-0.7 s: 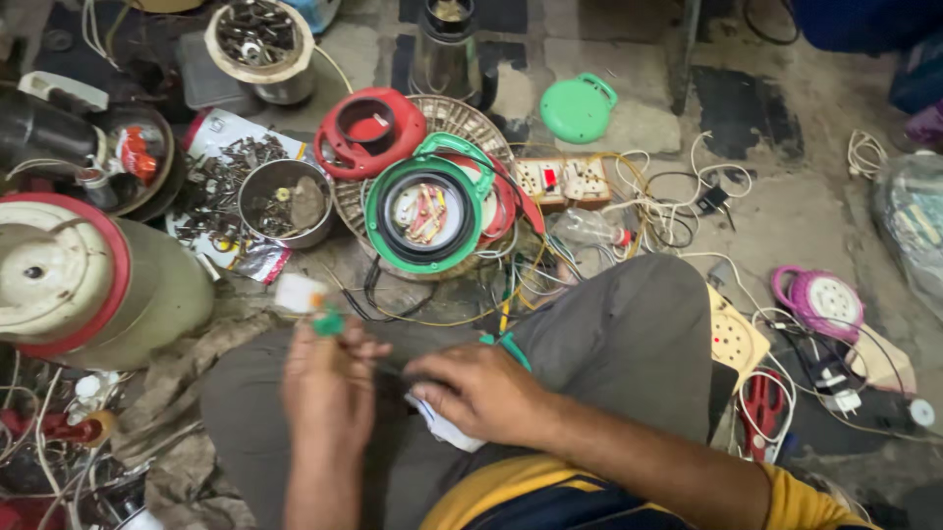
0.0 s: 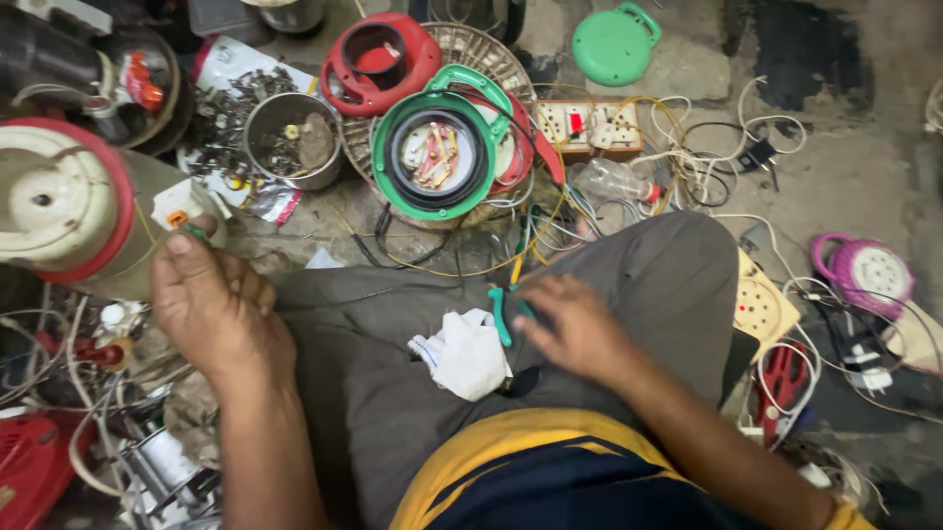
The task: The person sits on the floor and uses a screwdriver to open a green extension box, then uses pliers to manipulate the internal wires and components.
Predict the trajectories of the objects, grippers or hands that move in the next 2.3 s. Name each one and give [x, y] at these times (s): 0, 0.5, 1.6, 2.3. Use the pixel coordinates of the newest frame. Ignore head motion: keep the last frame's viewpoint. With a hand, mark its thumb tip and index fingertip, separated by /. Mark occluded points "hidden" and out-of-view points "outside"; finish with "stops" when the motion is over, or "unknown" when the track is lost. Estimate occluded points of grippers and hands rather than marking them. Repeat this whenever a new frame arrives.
green-handled tester with white block: [187, 211] [319, 159] [317, 166] [341, 166]
red-handled wired probe: [548, 158] [565, 157] [580, 138] [658, 87]
left hand: [174, 234]/[207, 229] [300, 197]/[305, 175] [343, 212]/[338, 192] [341, 206]/[344, 182]
right hand: [523, 321]/[518, 296] [568, 143]/[584, 112] [599, 126]/[594, 125] [669, 84]/[655, 72]

